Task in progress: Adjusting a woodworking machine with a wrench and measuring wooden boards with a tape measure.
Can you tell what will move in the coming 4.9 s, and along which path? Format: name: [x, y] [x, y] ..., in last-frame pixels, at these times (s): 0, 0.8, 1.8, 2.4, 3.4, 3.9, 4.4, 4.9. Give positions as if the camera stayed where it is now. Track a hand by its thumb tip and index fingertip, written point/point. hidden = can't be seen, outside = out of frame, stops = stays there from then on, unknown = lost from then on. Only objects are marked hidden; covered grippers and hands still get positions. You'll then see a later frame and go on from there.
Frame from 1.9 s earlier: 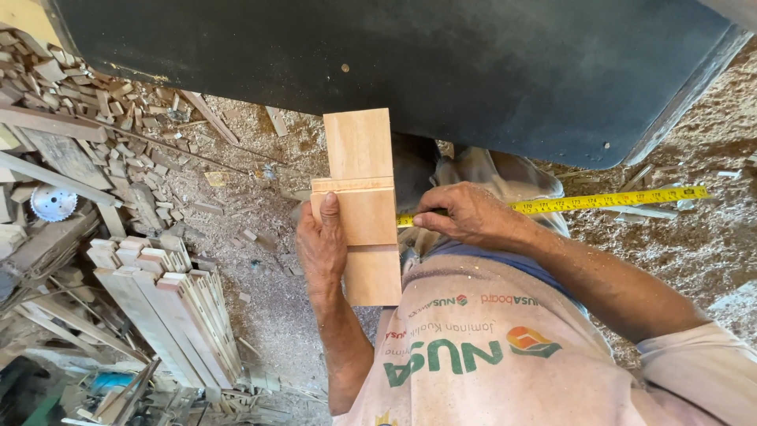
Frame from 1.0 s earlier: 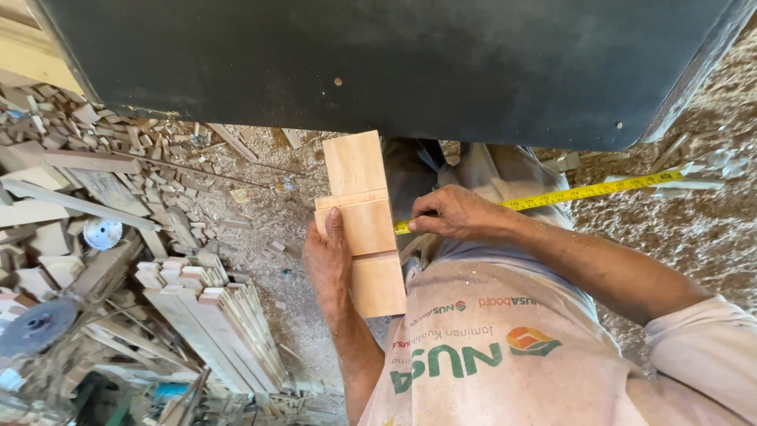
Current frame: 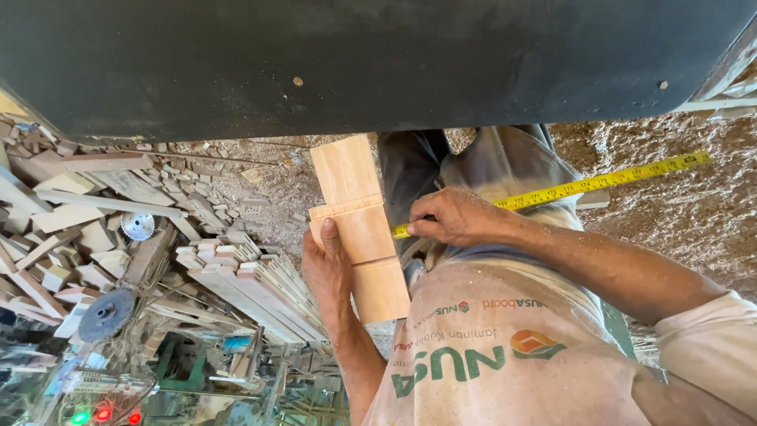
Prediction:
pale wooden board with center block: [360, 230] [357, 231] [314, 245] [226, 141] [201, 111] stops
yellow measuring tape strip: [554, 192] [550, 193] [468, 141] hidden hidden hidden hidden hidden
left hand: [325, 216]/[330, 233] [322, 219]/[331, 237] [271, 254]/[296, 255] [181, 180]/[225, 170] outside outside outside outside
right hand: [411, 227]/[412, 231] [408, 228]/[411, 232] [507, 147]/[490, 134] unknown

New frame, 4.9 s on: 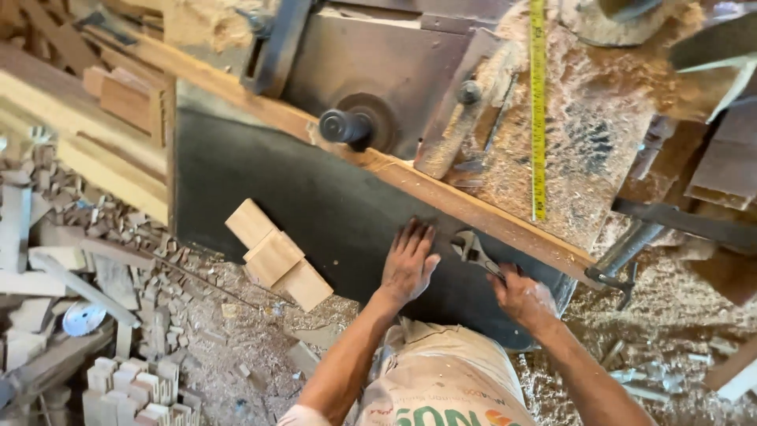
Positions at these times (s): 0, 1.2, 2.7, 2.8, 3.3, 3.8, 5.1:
pale wooden board with center block: [277, 256] [273, 260] [280, 250] [283, 251] [303, 305] [353, 311] [409, 233]
steel adjustable wrench: [491, 267] [354, 257] [522, 195] [564, 175] [561, 134] [553, 135] [553, 135]
left hand: [440, 256]/[433, 227] [301, 317]/[297, 310] [282, 262]/[235, 268] [283, 267]/[236, 268] [277, 345]/[268, 310] [325, 345]/[338, 305] [387, 267]/[390, 282]
right hand: [497, 287]/[491, 276] [360, 281]/[352, 260] [500, 241]/[511, 233] [536, 214]/[552, 200] [535, 181]/[569, 151] [376, 333]/[365, 310] [393, 284]/[392, 255]

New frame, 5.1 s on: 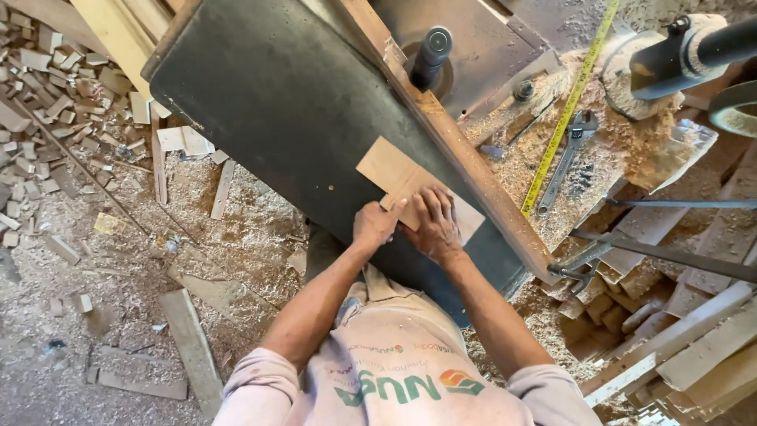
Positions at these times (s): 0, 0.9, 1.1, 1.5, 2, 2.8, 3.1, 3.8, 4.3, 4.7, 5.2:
pale wooden board with center block: [419, 191] [409, 147] [408, 145] [408, 141] [408, 135] [406, 130] [399, 122] [381, 91] [368, 74] [362, 69] [358, 65]
left hand: [400, 206]/[391, 223] [392, 154]/[378, 172] [391, 151]/[377, 168] [388, 148]/[377, 166] [386, 144]/[373, 162] [385, 139]/[372, 160] [376, 131]/[364, 151] [362, 96]/[351, 124] [349, 79]/[339, 108] [345, 74]/[333, 102] [341, 67]/[331, 97]
right hand: [396, 226]/[414, 195] [383, 174]/[404, 149] [381, 172]/[402, 146] [378, 169]/[401, 143] [378, 163]/[401, 138] [378, 156]/[400, 132] [372, 145]/[393, 122] [353, 123]/[371, 94] [339, 102]/[357, 74] [334, 97]/[351, 68] [332, 94]/[349, 64]

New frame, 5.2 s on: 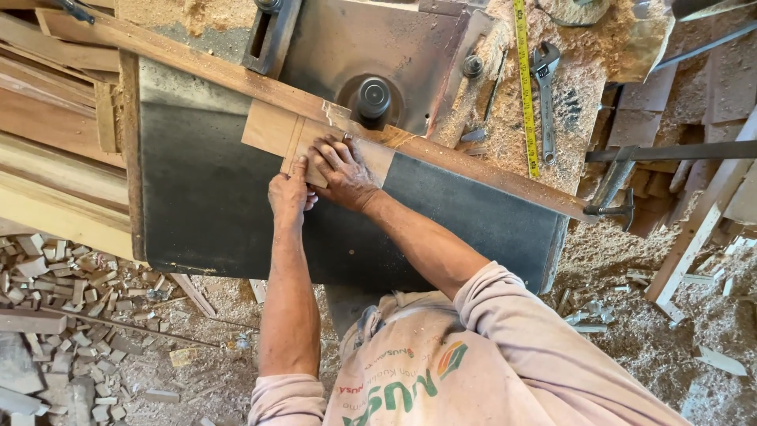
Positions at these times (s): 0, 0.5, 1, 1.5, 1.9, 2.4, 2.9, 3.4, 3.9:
pale wooden board with center block: [316, 143] [313, 143] [306, 146] [309, 144] [313, 173] [354, 260] [355, 289] [355, 296] [352, 295]
left hand: [303, 156]/[310, 185] [298, 158]/[307, 186] [294, 160]/[298, 183] [294, 159]/[298, 180] [299, 191]/[305, 207] [339, 277]/[340, 289] [354, 306]/[345, 296] [373, 304]/[350, 295] [396, 326]/[348, 305]
right hand: [309, 181]/[308, 150] [304, 181]/[304, 151] [302, 183]/[301, 153] [299, 184]/[300, 154] [309, 210]/[307, 182] [398, 277]/[408, 245] [403, 307]/[410, 302] [412, 326]/[401, 310] [406, 326]/[396, 303]

